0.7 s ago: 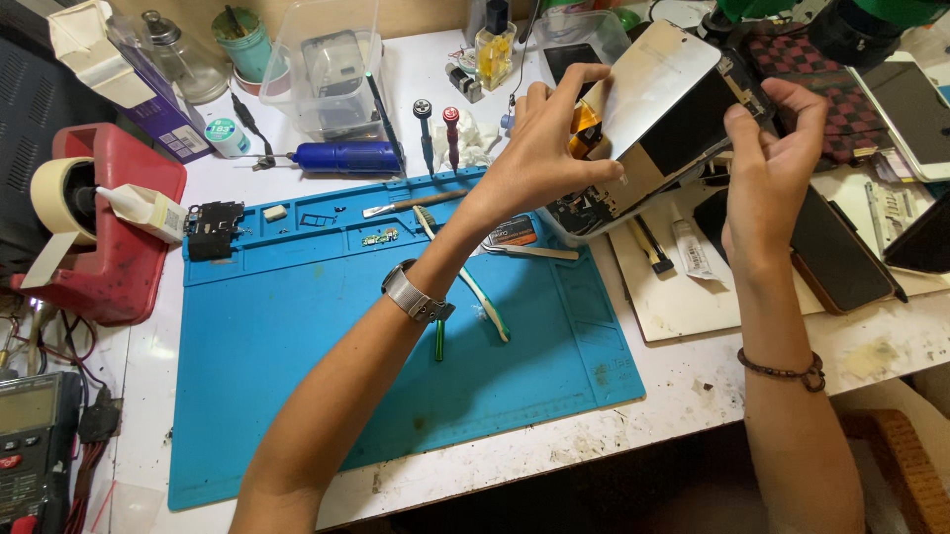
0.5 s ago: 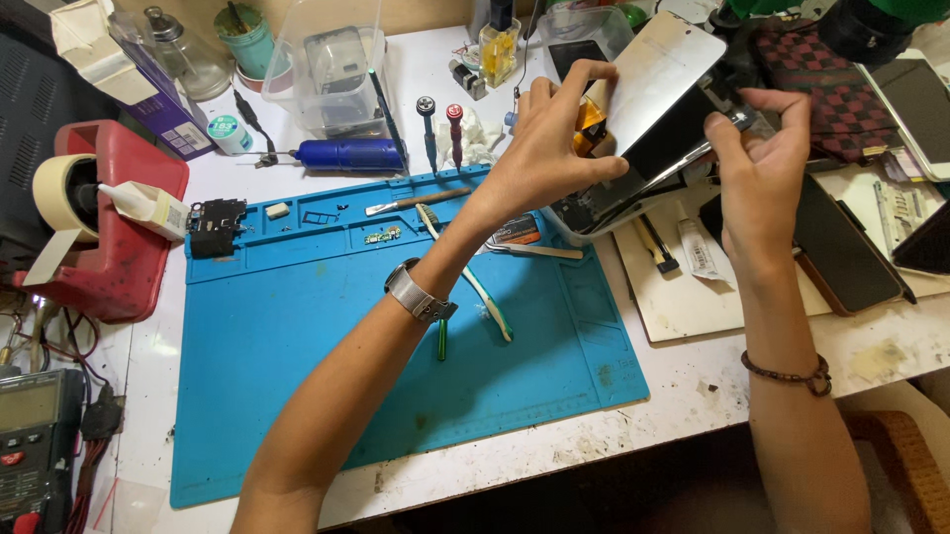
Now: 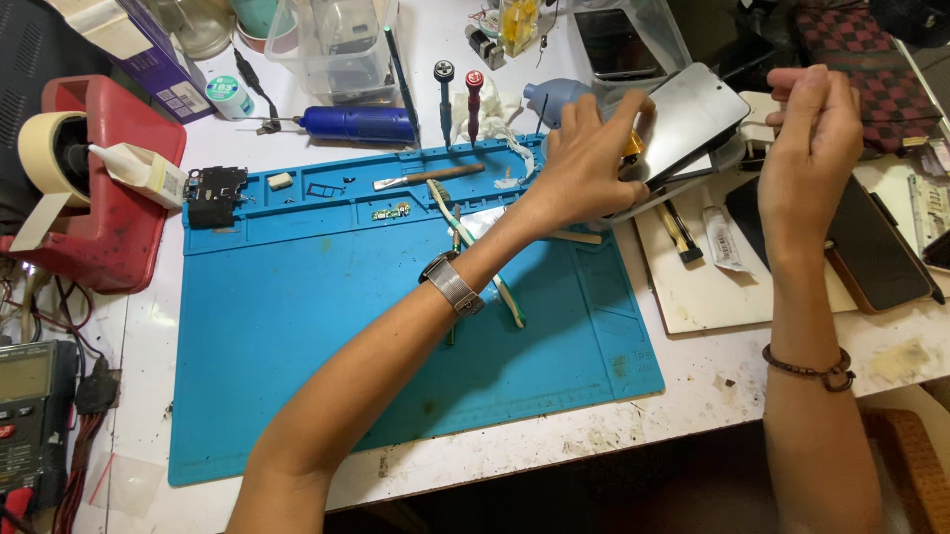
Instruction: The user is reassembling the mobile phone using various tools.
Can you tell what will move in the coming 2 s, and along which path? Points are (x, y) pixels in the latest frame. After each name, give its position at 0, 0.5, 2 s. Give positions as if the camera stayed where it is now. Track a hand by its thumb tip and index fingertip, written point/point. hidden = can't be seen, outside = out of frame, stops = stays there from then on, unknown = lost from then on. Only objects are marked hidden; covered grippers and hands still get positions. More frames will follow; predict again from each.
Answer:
silver-backed phone screen with orange flex cable: (675, 126) (662, 130) (651, 139)
black phone frame: (686, 163) (667, 175) (653, 180)
left hand: (640, 196)/(647, 132) (665, 162)/(651, 112) (554, 102)/(534, 110)
right hand: (819, 82)/(772, 89) (744, 100)/(744, 153) (747, 130)/(734, 135)

